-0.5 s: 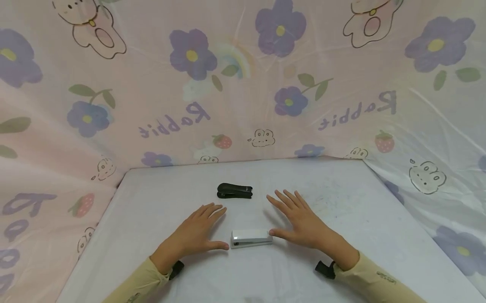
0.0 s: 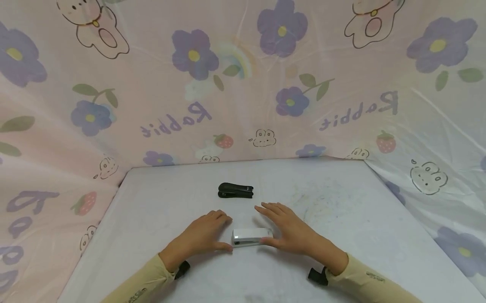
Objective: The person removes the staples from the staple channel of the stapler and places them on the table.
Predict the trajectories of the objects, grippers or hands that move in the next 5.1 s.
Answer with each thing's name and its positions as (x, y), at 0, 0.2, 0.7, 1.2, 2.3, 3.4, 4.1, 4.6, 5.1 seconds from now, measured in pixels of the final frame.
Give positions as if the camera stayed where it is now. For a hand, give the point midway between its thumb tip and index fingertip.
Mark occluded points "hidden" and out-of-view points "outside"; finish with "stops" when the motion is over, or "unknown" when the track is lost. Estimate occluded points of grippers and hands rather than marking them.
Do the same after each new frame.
right hand: (260, 226) (254, 230) (246, 239) (241, 242) (267, 228) (293, 232) (282, 230) (258, 242) (256, 242)

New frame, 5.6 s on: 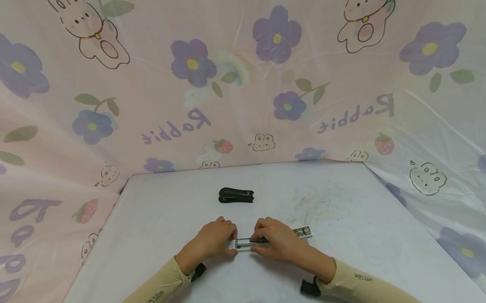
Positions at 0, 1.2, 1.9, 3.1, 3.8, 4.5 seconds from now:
silver strip of staples: hidden (242, 241) (241, 241) (254, 264) stops
right hand: (253, 249) (250, 243) (249, 241) (261, 267) (264, 269) (262, 254)

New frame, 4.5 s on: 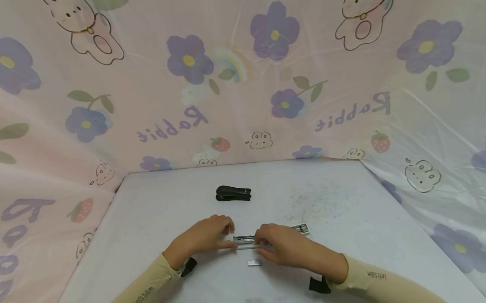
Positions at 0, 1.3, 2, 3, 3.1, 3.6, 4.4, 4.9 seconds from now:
left hand: (236, 242) (222, 196) (224, 198) stops
right hand: (260, 253) (235, 191) (228, 194) (230, 190) (231, 189) (237, 187) (254, 185) (260, 185)

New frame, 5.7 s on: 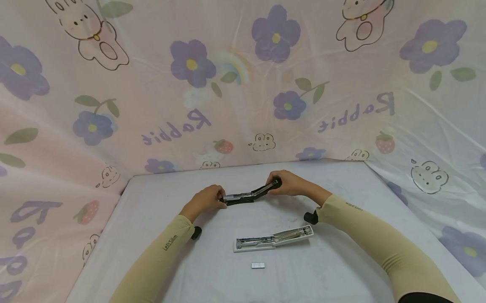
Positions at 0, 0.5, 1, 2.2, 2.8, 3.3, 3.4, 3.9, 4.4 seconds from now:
right hand: (270, 191) (271, 191) (255, 185) (238, 200) (237, 200) (235, 198) stops

